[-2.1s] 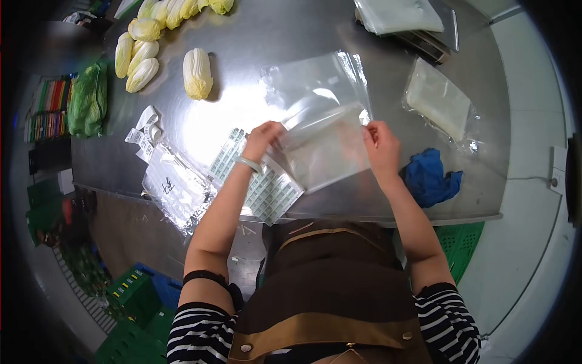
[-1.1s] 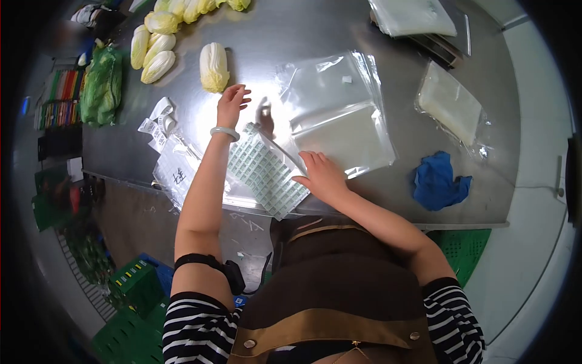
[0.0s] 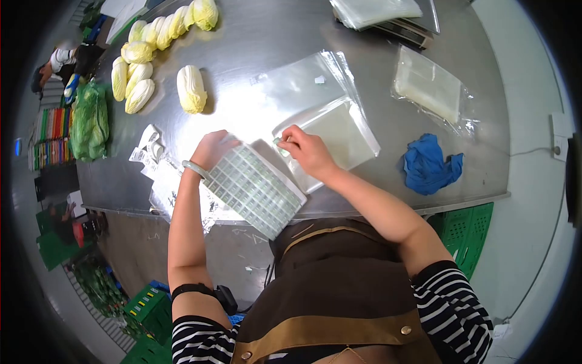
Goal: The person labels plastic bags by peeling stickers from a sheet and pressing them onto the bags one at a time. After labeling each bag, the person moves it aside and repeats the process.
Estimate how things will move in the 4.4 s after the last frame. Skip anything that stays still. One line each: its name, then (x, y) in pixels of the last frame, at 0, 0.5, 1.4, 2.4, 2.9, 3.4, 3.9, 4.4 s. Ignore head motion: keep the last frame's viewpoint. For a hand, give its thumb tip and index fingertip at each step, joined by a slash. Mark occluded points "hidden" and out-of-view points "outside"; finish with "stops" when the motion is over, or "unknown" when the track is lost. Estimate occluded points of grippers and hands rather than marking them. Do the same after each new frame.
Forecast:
sheet of green stickers: (253, 188) (243, 175) (243, 175) (252, 184) (274, 192) (290, 190) (277, 200) (241, 190)
clear plastic bag: (335, 141) (327, 146) (304, 95) (302, 89) stops
left hand: (237, 145)/(231, 143) (309, 165)/(305, 159) (266, 122)/(269, 127) (269, 179)/(268, 168) (284, 178)/(278, 169) (282, 174)/(276, 170) (279, 176)/(278, 167) (247, 173)/(250, 167)
right hand: (280, 145)/(287, 141) (359, 124)/(367, 119) (372, 109)/(377, 107) (301, 187)/(302, 162) (316, 171)/(324, 165) (331, 171)/(340, 166) (306, 176)/(314, 163) (349, 130)/(351, 131)

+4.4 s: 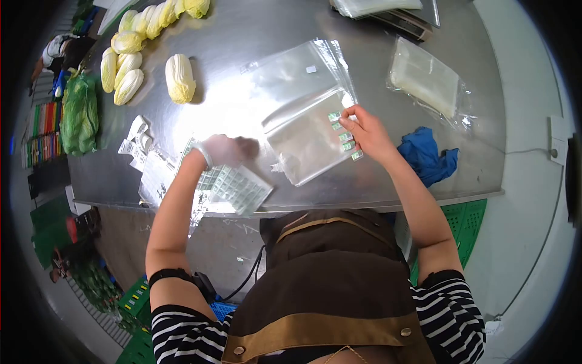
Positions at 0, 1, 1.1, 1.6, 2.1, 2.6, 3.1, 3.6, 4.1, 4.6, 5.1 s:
sheet of green stickers: (229, 182) (222, 165) (222, 165) (222, 165) (222, 165) (222, 165) (222, 165) (227, 180) (261, 170) (277, 172) (279, 174)
clear plastic bag: (311, 138) (319, 137) (318, 137) (295, 77) hidden hidden hidden hidden hidden hidden hidden
clear plastic bag: hidden hidden hidden (316, 138) (302, 109) (292, 77) hidden hidden hidden hidden hidden
clear plastic bag: hidden hidden hidden hidden hidden (317, 138) (291, 76) hidden hidden hidden hidden
clear plastic bag: hidden hidden hidden hidden hidden hidden (314, 135) (291, 78) stops
left hand: (236, 164)/(238, 158) (299, 158)/(296, 153) (291, 149)/(289, 146) (301, 159)/(299, 154) (251, 114)/(258, 117) (295, 148)/(293, 144) (299, 155)/(298, 150) (226, 144)/(229, 128) (245, 156)/(242, 144) (231, 132)/(233, 133) (244, 139)/(242, 134)
right hand: (342, 122)/(344, 122) (350, 115)/(358, 109) (348, 112)/(355, 107) (349, 109)/(351, 101) (350, 112)/(352, 105) (349, 107)/(352, 101) (339, 112)/(341, 103) (348, 113)/(353, 103) (280, 159)/(290, 150) (317, 159)/(328, 159) (312, 150)/(318, 132)

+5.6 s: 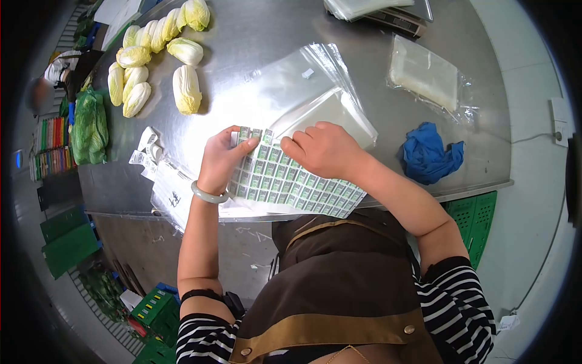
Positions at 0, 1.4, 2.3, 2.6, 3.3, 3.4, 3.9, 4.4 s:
sheet of green stickers: (289, 178) (231, 169) (231, 169) (231, 169) (231, 169) (231, 169) (236, 175) (247, 164)
clear plastic bag: (323, 112) (319, 136) hidden hidden hidden hidden hidden hidden
clear plastic bag: hidden hidden (304, 109) (292, 81) hidden hidden hidden hidden
clear plastic bag: hidden hidden (325, 143) (318, 138) (293, 81) hidden hidden hidden
clear plastic bag: hidden hidden hidden hidden (319, 138) (321, 136) (295, 79) (295, 79)
left hand: (255, 140)/(254, 135) (309, 161)/(306, 155) (260, 126)/(265, 130) (309, 163)/(307, 153) (307, 160)/(305, 154) (306, 157)/(304, 154) (211, 145)/(204, 134) (213, 127)/(206, 111)
right hand: (294, 151)/(292, 142) (347, 116)/(353, 110) (350, 99)/(352, 94) (343, 117)/(342, 108) (344, 114)/(343, 105) (349, 111)/(348, 102) (308, 156)/(304, 132) (262, 163)/(266, 157)

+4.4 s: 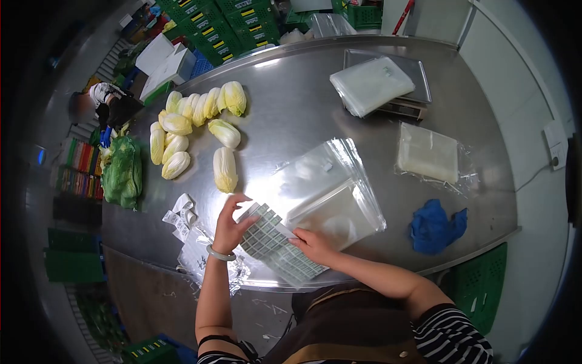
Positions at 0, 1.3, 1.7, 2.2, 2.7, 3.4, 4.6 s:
sheet of green stickers: (277, 244) (273, 256) (267, 246) stops
clear plastic bag: (338, 217) (338, 217) (332, 224) (315, 180) hidden hidden hidden
clear plastic bag: hidden hidden hidden (332, 224) (326, 193) (316, 173) hidden
left hand: (253, 212)/(248, 199) (257, 217)/(256, 207) (315, 236)/(314, 235) (286, 206)/(279, 197) (296, 200)/(297, 194) (315, 247)/(320, 227) (320, 235)/(319, 232)
right hand: (289, 244)/(292, 239) (353, 212)/(358, 214) (357, 202)/(361, 201) (352, 213)/(356, 212) (363, 223)/(366, 222) (368, 199)/(369, 200) (357, 199)/(362, 190)

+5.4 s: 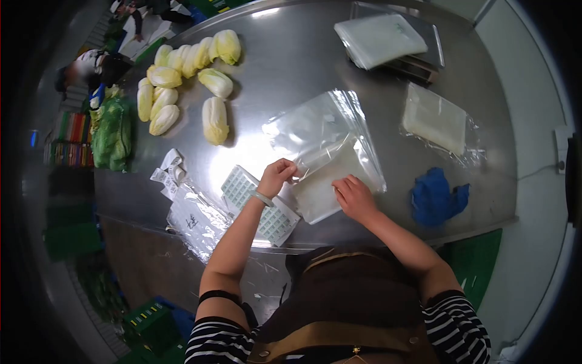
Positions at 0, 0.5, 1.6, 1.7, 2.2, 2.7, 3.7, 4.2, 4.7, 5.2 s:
sheet of green stickers: (258, 205) (259, 206) (315, 221) (315, 219) (299, 216) (295, 224) (258, 214) stops
clear plastic bag: (320, 146) (317, 126) (317, 126) (317, 126) (317, 126) (317, 126) (317, 126) hidden hidden hidden
clear plastic bag: hidden (339, 168) (339, 168) (339, 168) (339, 168) (339, 168) (335, 180) (313, 129) hidden hidden
clear plastic bag: hidden hidden hidden hidden hidden hidden hidden (332, 180) (331, 164) (315, 124)
left hand: (293, 165)/(296, 168) (276, 214)/(281, 202) (315, 203)/(311, 201) (313, 206)/(309, 204) (301, 199)/(297, 195) (303, 200)/(298, 198) (314, 202)/(311, 194) (267, 157)/(270, 161) (298, 169)/(300, 175) (318, 192)/(311, 191)
right hand: (338, 193)/(336, 185) (337, 208)/(334, 191) (338, 194)/(346, 189) (339, 194)/(349, 192) (334, 197)/(339, 180) (330, 204)/(327, 199) (356, 165)/(362, 164) (358, 166)/(363, 164) (362, 152)/(367, 148) (361, 152)/(362, 146)

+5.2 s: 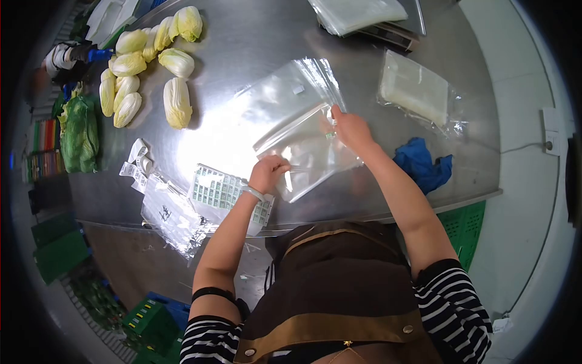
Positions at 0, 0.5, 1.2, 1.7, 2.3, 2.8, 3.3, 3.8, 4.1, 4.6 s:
sheet of green stickers: (230, 198) (230, 198) (230, 198) (230, 198) (246, 201) (282, 194) (292, 192) (304, 204) (305, 209) (241, 196)
clear plastic bag: (309, 155) (282, 96) hidden hidden hidden hidden hidden hidden hidden hidden
clear plastic bag: hidden (303, 152) (284, 95) hidden hidden hidden hidden hidden hidden hidden
clear plastic bag: hidden hidden (306, 153) (289, 104) (296, 95) stops
left hand: (291, 169)/(284, 168) (290, 177)/(288, 169) (292, 171)/(287, 170) (254, 136)/(253, 136) (223, 192)/(220, 184) (238, 173)/(235, 164) (245, 157)/(248, 158) (264, 172)/(261, 167) (266, 174)/(262, 168) (222, 161)/(221, 153)
right hand: (336, 124)/(336, 116) (330, 133)/(330, 123) (325, 129)/(330, 123) (320, 155)/(318, 137) (287, 184)/(287, 156) (308, 178)/(319, 178) (327, 179)/(338, 181) (300, 186)/(306, 171) (300, 186)/(309, 176) (349, 137)/(350, 137)

